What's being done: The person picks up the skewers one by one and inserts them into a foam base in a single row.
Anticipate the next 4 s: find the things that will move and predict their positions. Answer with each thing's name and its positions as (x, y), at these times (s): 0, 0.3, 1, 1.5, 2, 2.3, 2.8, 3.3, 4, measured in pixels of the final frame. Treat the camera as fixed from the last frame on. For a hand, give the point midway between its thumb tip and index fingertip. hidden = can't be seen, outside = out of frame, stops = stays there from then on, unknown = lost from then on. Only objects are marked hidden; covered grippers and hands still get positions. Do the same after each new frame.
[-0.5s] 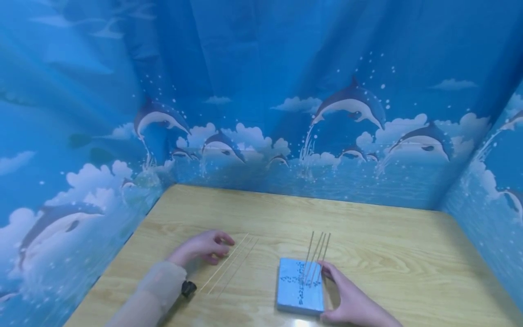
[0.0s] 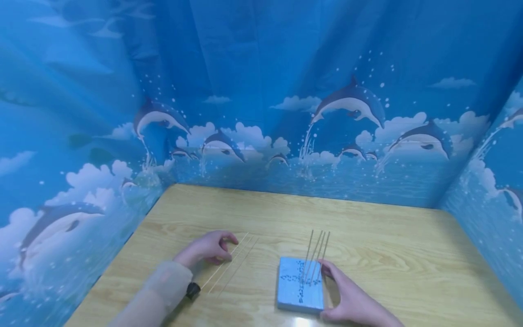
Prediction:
thin bamboo skewer: (225, 262) (225, 262) (221, 261) (220, 257) (232, 237) (244, 228) (276, 237) (294, 241) (299, 246)
left hand: (233, 253) (233, 254) (226, 253) (226, 246) (234, 227) (244, 222) (277, 229) (295, 239) (301, 245)

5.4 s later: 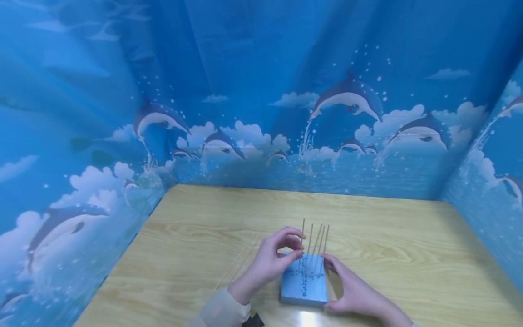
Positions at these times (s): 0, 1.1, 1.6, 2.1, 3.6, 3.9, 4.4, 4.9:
thin bamboo skewer: (237, 261) (237, 261) (237, 261) (237, 261) (237, 261) (235, 261) (232, 259) (239, 243)
left hand: (303, 246) (301, 246) (257, 231) (235, 248) (237, 258) (235, 258) (234, 256) (239, 232)

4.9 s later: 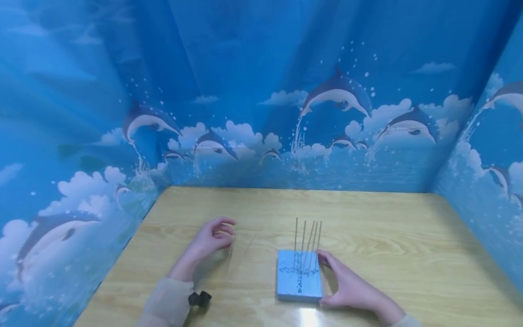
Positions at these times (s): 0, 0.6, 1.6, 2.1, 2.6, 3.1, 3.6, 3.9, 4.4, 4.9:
thin bamboo skewer: (232, 243) (275, 231) (287, 240) stops
left hand: (233, 232) (276, 236) (287, 241) (288, 242) (291, 246) (287, 246) (267, 235) (238, 242) (237, 256) (237, 258)

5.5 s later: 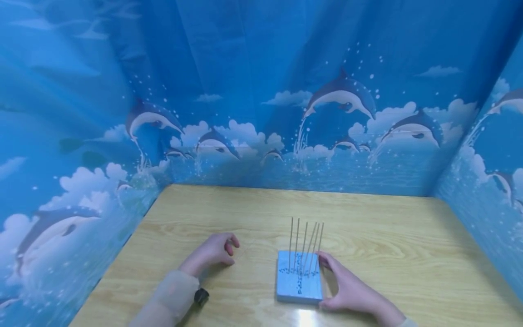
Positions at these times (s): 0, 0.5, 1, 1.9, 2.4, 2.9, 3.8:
thin bamboo skewer: (234, 260) (229, 260) (251, 236) (279, 239) (284, 243) stops
left hand: (234, 256) (233, 251) (252, 229) (281, 240) (285, 247) stops

